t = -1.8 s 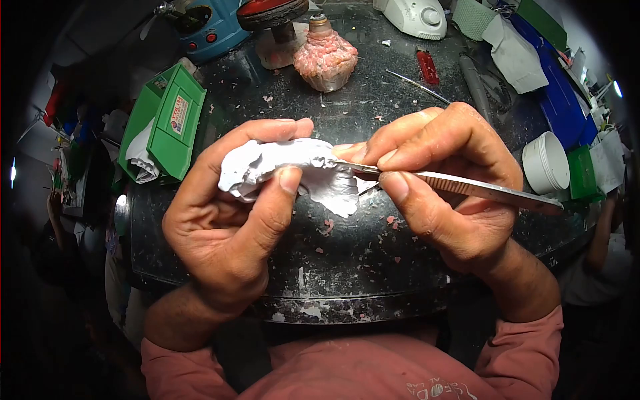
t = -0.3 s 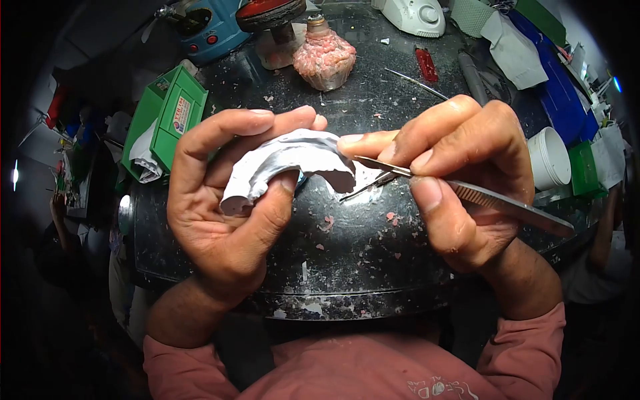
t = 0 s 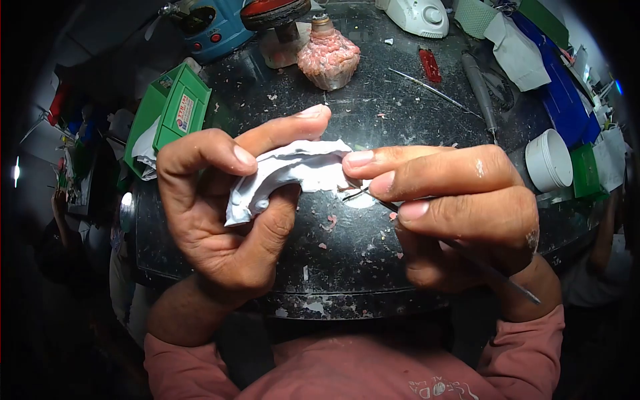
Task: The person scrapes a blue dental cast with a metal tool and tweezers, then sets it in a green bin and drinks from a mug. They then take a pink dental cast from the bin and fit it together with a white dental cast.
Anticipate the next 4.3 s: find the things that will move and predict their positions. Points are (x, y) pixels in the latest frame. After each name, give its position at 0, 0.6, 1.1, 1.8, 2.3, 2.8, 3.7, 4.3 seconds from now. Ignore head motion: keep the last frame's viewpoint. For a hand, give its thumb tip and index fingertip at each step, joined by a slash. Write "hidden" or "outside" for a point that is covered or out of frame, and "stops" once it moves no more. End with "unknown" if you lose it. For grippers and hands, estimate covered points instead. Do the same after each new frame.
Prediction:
white dental cast: (285, 170) (285, 154) (294, 166) (303, 170) (303, 177) (316, 186) (339, 165) (316, 153)
metal scalpel: (450, 243) (428, 256) (432, 255) (448, 232) (444, 209) (443, 218) (442, 183) (458, 177)
left hand: (294, 200)/(238, 153) (288, 186)/(268, 106) (282, 191)/(288, 88) (274, 169)/(302, 110) (264, 150)/(332, 140) (292, 156)/(327, 138) (307, 182)/(305, 115) (295, 192)/(262, 96)
right hand: (387, 228)/(428, 203) (381, 237)/(416, 227) (368, 216)/(395, 212) (385, 217)/(410, 203) (395, 191)/(425, 169) (391, 196)/(411, 173) (401, 176)/(409, 151) (426, 173)/(427, 155)

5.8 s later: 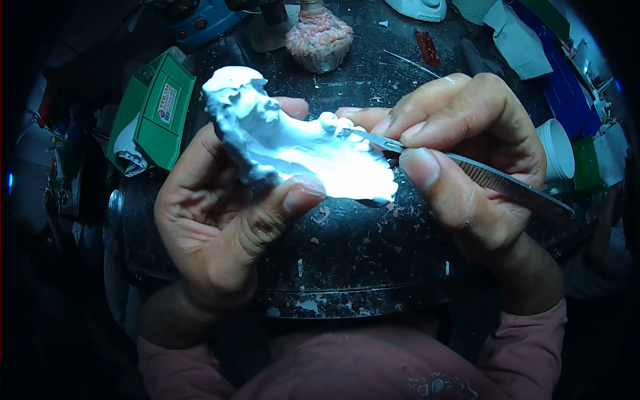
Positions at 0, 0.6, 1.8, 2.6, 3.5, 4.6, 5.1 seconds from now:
white dental cast: (298, 145) (295, 151) (300, 153) (300, 147) (286, 172) (284, 181) (285, 182)
metal scalpel: (468, 168) (466, 171) (468, 180) (475, 179) (432, 234) (437, 235) (440, 234)
left hand: (315, 202)/(278, 108) (329, 222)/(274, 111) (324, 241)/(274, 122) (319, 219)/(279, 116) (338, 233)/(243, 139) (339, 256)/(250, 156) (339, 264)/(251, 161)
right hand: (418, 160)/(426, 136) (427, 167)/(433, 149) (413, 170)/(423, 149) (418, 157)/(417, 139) (377, 202)/(390, 179) (378, 212)/(396, 183) (377, 200)/(397, 176)

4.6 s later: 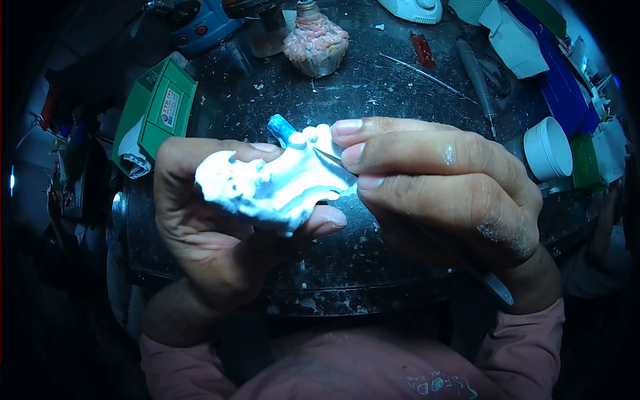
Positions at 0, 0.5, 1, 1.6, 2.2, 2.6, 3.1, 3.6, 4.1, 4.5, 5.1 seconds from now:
white dental cast: (278, 180) (279, 181) (281, 149) (279, 149) (279, 151) (281, 151) (281, 146) (287, 186) (288, 165) (290, 168) (289, 157)
metal scalpel: (424, 230) (428, 229) (444, 203) (444, 213) (445, 214) (444, 211) (468, 164) (487, 239) (470, 196) (467, 198) (476, 194)
left hand: (331, 252)/(246, 157) (331, 259)/(247, 162) (295, 197)/(248, 96) (292, 206)/(254, 101) (296, 201)/(259, 110) (298, 201)/(258, 111) (288, 202)/(249, 103) (297, 278)/(265, 138) (304, 256)/(255, 127) (308, 245)/(250, 122) (287, 213)/(264, 110)
right hand: (368, 209)/(380, 180) (368, 198)/(383, 174) (383, 170)/(411, 157) (375, 177)/(405, 159) (376, 171)/(404, 153) (375, 169)/(395, 151) (422, 137)/(444, 115) (391, 227)/(424, 201) (399, 194)/(410, 166) (394, 191)/(408, 166) (401, 175)/(411, 139)

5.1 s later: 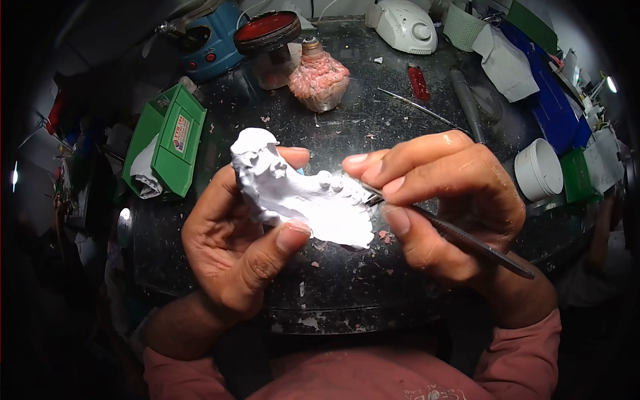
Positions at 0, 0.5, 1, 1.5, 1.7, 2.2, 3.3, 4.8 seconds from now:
white dental cast: (300, 196) (325, 188) (241, 141) (255, 143) (263, 144) (259, 163) (299, 195) (320, 201)
metal scalpel: (448, 228) (432, 192) (405, 154) (402, 160) stops
small pink partial denture: hidden hidden (332, 211) (340, 185) (343, 174) (352, 146) (312, 209) (313, 195)
left hand: (299, 242)/(279, 154) (328, 227)/(309, 154) (220, 138)/(250, 113) (244, 138)/(252, 115) (247, 145)/(263, 127) (233, 138)/(261, 133) (260, 174)/(334, 146) (275, 195)/(344, 164)
right hand: (393, 212)/(399, 184) (362, 189)/(344, 182) (405, 136)/(394, 120) (340, 215)/(341, 199) (343, 203)/(347, 191) (364, 150)/(356, 131) (342, 210)/(333, 194) (343, 209)/(337, 182)

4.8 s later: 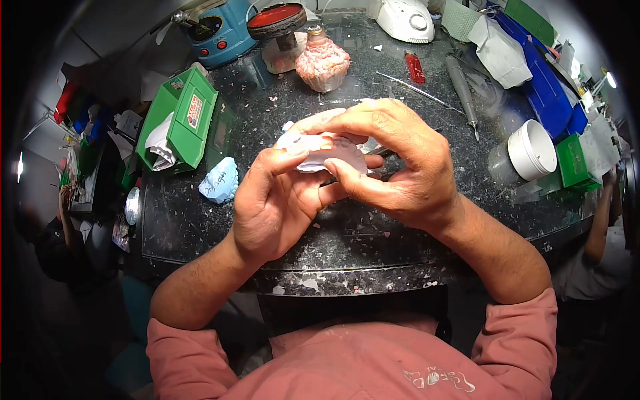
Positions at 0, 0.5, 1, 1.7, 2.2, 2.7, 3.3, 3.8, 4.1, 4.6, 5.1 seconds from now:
white dental cast: (322, 154) (325, 156) (328, 158) (330, 161) (276, 132) (89, 346) (103, 381) (109, 396) (105, 341) (163, 267) (174, 271)
small pink partial denture: (316, 144) (321, 144) (321, 147) (288, 131) (261, 118) hidden hidden hidden hidden (153, 275) (166, 276)
left hand: (284, 147)/(343, 125) (301, 148)/(342, 119) (302, 146)/(341, 120) (288, 145)/(345, 117) (235, 113)/(298, 79) (87, 358)/(73, 337) (101, 388)/(86, 373) outside/(93, 391) (101, 350)/(91, 328) (146, 293)/(159, 223) (147, 281)/(152, 225)
right hand: (342, 161)/(337, 135) (343, 161)/(341, 140) (343, 163)/(340, 142) (345, 163)/(338, 148) (362, 137)/(359, 98) (348, 165)/(318, 133) (354, 156)/(320, 131) (346, 163)/(315, 138) (342, 163)/(322, 153) (230, 327)/(191, 313) (241, 312)/(264, 321)

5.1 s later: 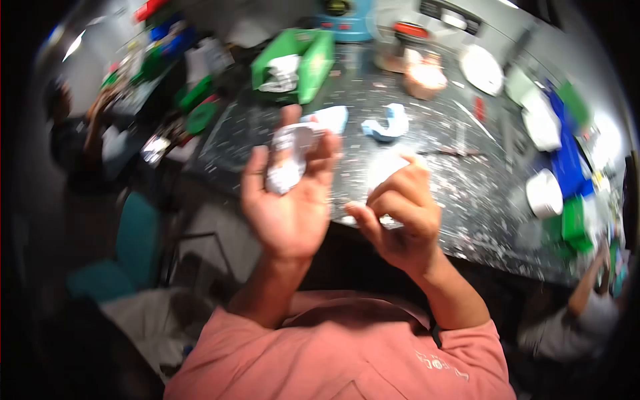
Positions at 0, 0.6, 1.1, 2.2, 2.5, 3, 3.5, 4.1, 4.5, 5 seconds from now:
white dental cast: (291, 156) (310, 144) (296, 117) (262, 146) (273, 142) (307, 160) (305, 142) (342, 157) (432, 145) (440, 119)
small pink partial denture: (283, 155) (293, 133) (302, 115) (254, 150) (263, 145) (296, 162) (294, 142) (335, 155) hidden hidden
left hand: (259, 151)/(289, 112) (295, 133)/(326, 117) (274, 131)/(296, 111) (244, 132)/(270, 115) (250, 124)/(288, 116) (272, 131)/(317, 136) (258, 116)/(301, 122) (311, 103)/(352, 129) (394, 91)/(399, 89) (339, 149)/(352, 109)
right hand: (350, 207)/(373, 216) (481, 208)/(480, 223) (446, 214)/(448, 223) (278, 320)/(250, 320) (402, 167)/(394, 164) (353, 172)/(348, 158) (337, 250)/(308, 254) (367, 132)/(376, 133) (452, 144)/(435, 147) (458, 127)/(442, 127)

